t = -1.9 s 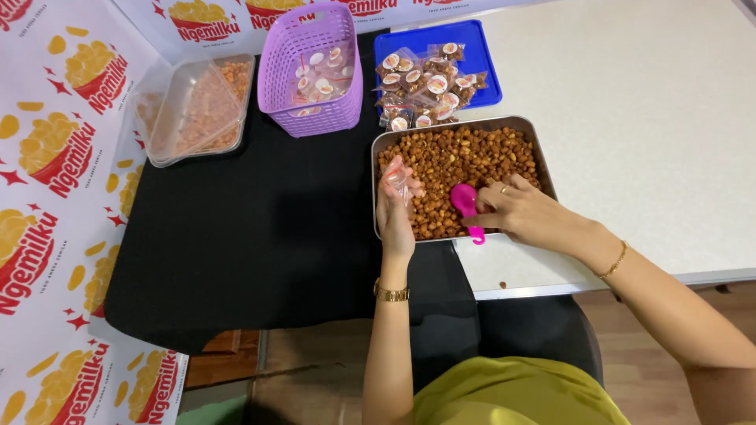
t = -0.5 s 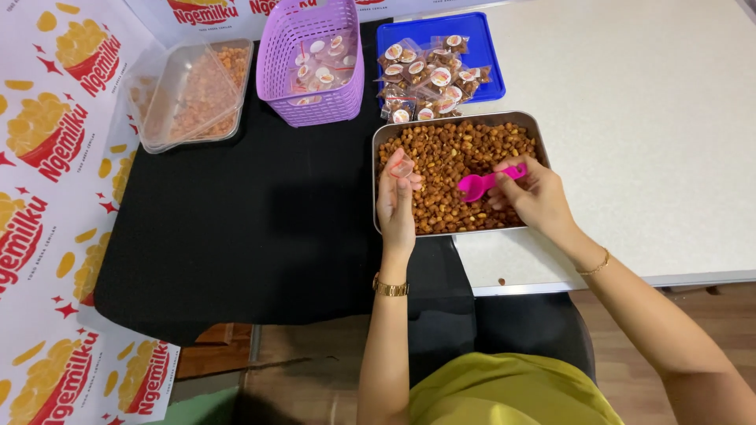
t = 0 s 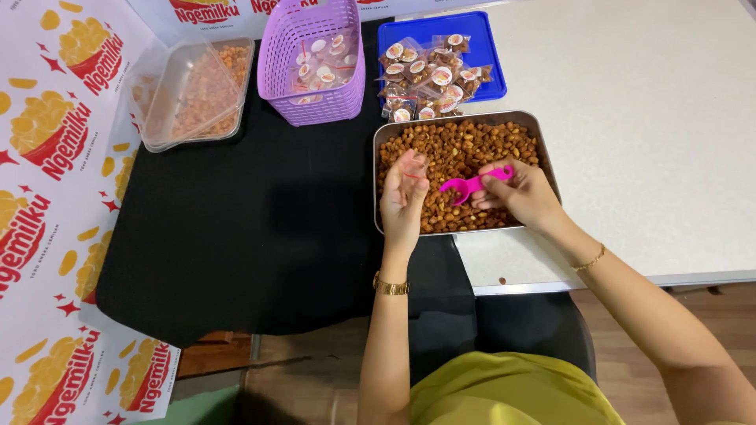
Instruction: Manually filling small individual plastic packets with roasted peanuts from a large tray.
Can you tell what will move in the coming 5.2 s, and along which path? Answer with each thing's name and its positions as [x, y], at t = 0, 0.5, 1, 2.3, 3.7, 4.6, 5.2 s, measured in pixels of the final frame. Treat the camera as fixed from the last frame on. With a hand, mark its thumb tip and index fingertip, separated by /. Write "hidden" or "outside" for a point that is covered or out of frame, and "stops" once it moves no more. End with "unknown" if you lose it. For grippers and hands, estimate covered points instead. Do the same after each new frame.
pink plastic scoop: [475, 184] [508, 148] [477, 155] [465, 174] [486, 147] [473, 157] [475, 195]
small clear packet with round sticker: [412, 179] [429, 181] [437, 188] [406, 177] [434, 187] [432, 184] [396, 185]
left hand: [424, 178]/[410, 151] [445, 187]/[428, 156] [454, 194]/[436, 161] [400, 182]/[405, 158] [453, 193]/[433, 161] [445, 188]/[429, 159] [384, 192]/[381, 166]
right hand: [485, 180]/[482, 174] [527, 137]/[520, 137] [481, 152]/[478, 144] [480, 164]/[468, 167] [505, 127]/[493, 141] [491, 154]/[476, 150] [478, 178]/[476, 183]

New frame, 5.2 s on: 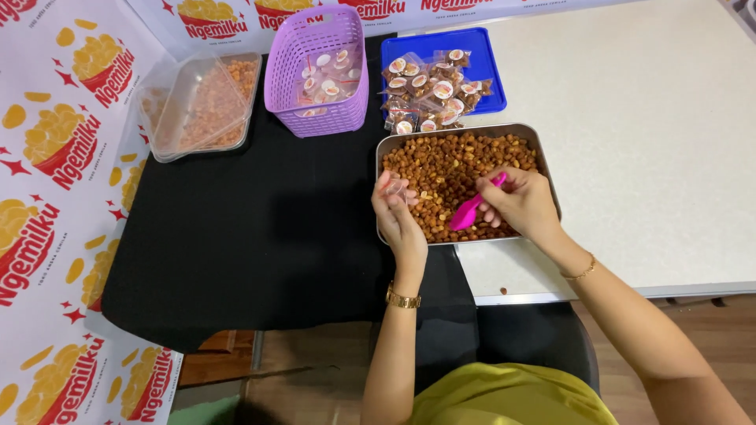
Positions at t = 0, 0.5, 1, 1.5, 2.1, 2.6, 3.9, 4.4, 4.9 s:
pink plastic scoop: [476, 203] [464, 200] [447, 191] [483, 167] [478, 163] [479, 164] [462, 175] [473, 177] [469, 174]
small clear packet with round sticker: [399, 192] [400, 193] [405, 192] [412, 183] [430, 191] [431, 190] [431, 192] [422, 188] [423, 186]
left hand: [388, 200]/[384, 174] [391, 194]/[388, 173] [398, 192]/[394, 171] [417, 188]/[399, 164] [445, 194]/[424, 167] [447, 194]/[423, 167] [445, 194]/[425, 169] [435, 191]/[416, 167] [436, 191]/[415, 166]
right hand: [480, 186]/[477, 191] [467, 186]/[465, 191] [450, 185]/[447, 185] [505, 149]/[490, 156] [496, 152]/[484, 155] [497, 154]/[485, 157] [482, 179]/[469, 179] [480, 168]/[475, 168] [483, 162]/[473, 165]

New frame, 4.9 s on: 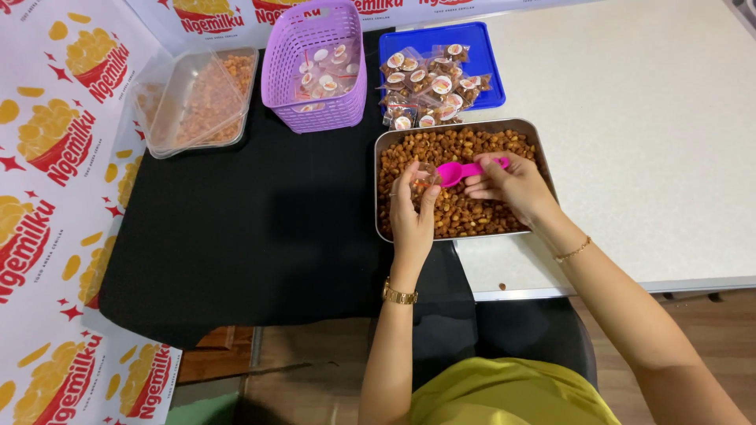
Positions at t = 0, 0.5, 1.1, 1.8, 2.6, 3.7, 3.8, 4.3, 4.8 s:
pink plastic scoop: [469, 170] [479, 152] [500, 151] [504, 197] [519, 200] stops
small clear packet with round sticker: [423, 182] [425, 183] [419, 177] [451, 196] [471, 189] [453, 200] [448, 201] [443, 197] [448, 201]
left hand: [436, 187]/[415, 162] [440, 187]/[418, 162] [414, 181]/[412, 160] [428, 182]/[462, 156] [453, 171]/[452, 172] [450, 188]/[448, 188] [445, 186]/[443, 184] [442, 179]/[439, 181] [449, 183]/[442, 179]
right hand: [483, 158]/[474, 161] [500, 143]/[485, 140] [527, 145]/[509, 142] [496, 199]/[499, 187] [467, 192]/[471, 178] [449, 181]/[448, 188] [446, 181]/[445, 188] [448, 190]/[446, 190] [447, 190]/[446, 195]

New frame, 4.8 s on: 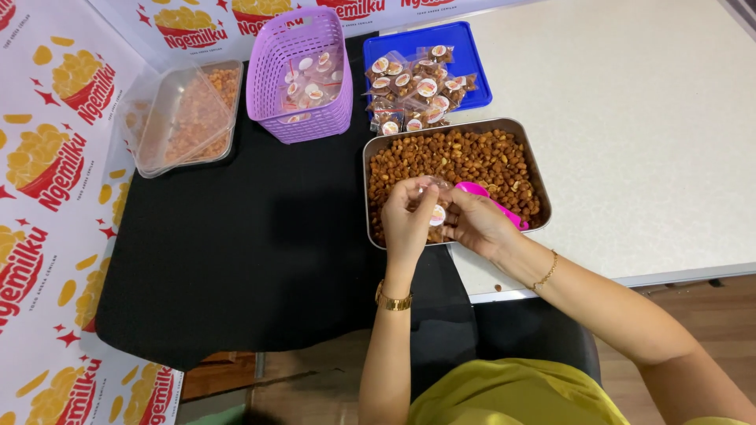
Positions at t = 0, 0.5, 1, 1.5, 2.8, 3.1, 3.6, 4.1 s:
left hand: [435, 189]/[429, 184] [428, 186]/[425, 185] [429, 192]/[422, 191] [428, 194]/[423, 192] [433, 199]/[427, 206] [434, 200]/[430, 204] [439, 199]/[431, 203] [433, 197]/[421, 204]
right hand: [435, 195]/[434, 200] [431, 186]/[438, 181] [450, 181]/[454, 183] [442, 188]/[445, 187] [436, 200]/[439, 199] [439, 199]/[443, 199] [437, 199]/[443, 200] [444, 193]/[449, 196]

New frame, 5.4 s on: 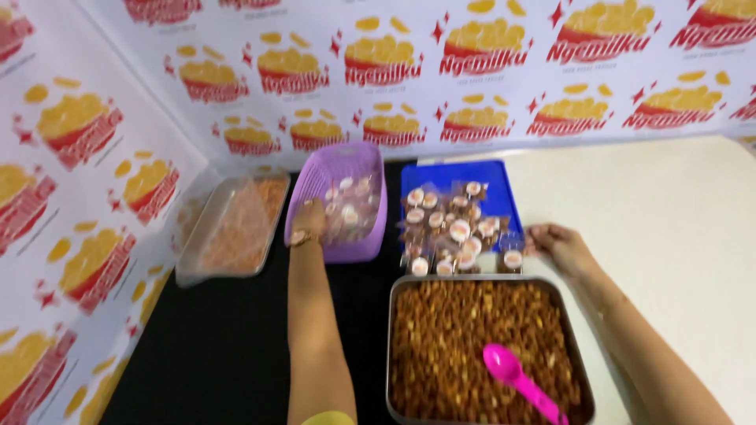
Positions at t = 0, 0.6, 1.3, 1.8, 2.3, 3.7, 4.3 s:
small clear packet with round sticker: hidden hidden [342, 199] [481, 330] [484, 364] [515, 349] [510, 352]
left hand: [325, 214]/[321, 204] [323, 212]/[326, 219] [344, 215]/[347, 204] [478, 339]/[481, 327] [496, 366]/[490, 350] [542, 379]/[517, 351] [540, 376]/[519, 353]
right hand: [529, 230]/[525, 233] [532, 238]/[527, 241] [530, 238]/[526, 241] [511, 304]/[504, 291] [485, 363]/[488, 359] [506, 361]/[505, 363] [500, 356]/[506, 355]

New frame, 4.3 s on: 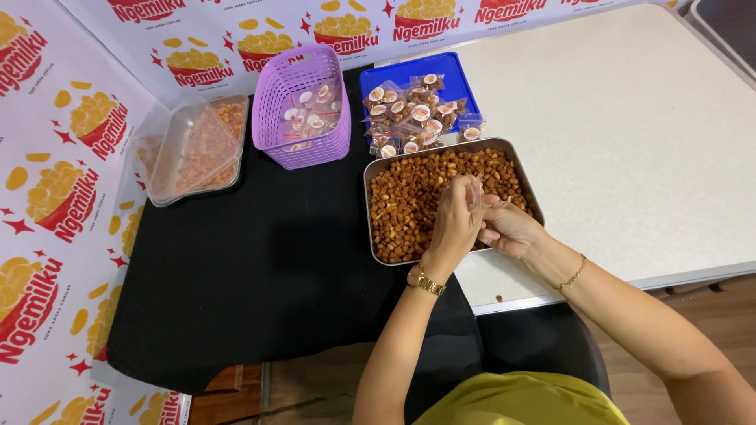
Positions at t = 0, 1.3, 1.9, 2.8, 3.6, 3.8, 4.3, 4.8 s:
small clear packet with round sticker: [472, 196] [464, 197] [473, 198] [474, 198] [464, 196] [461, 194] [454, 195] [446, 192]
left hand: [495, 196]/[478, 187] [478, 189]/[470, 187] [482, 191]/[476, 185] [482, 194]/[477, 184] [481, 194]/[471, 182] [478, 190]/[468, 182] [473, 185]/[456, 189] [463, 182]/[446, 181]
right hand: [466, 211]/[471, 207] [461, 215]/[464, 210] [462, 211]/[462, 207] [463, 214]/[460, 206] [459, 211]/[450, 207] [457, 211]/[454, 206] [460, 206]/[460, 209] [497, 223]/[508, 216]

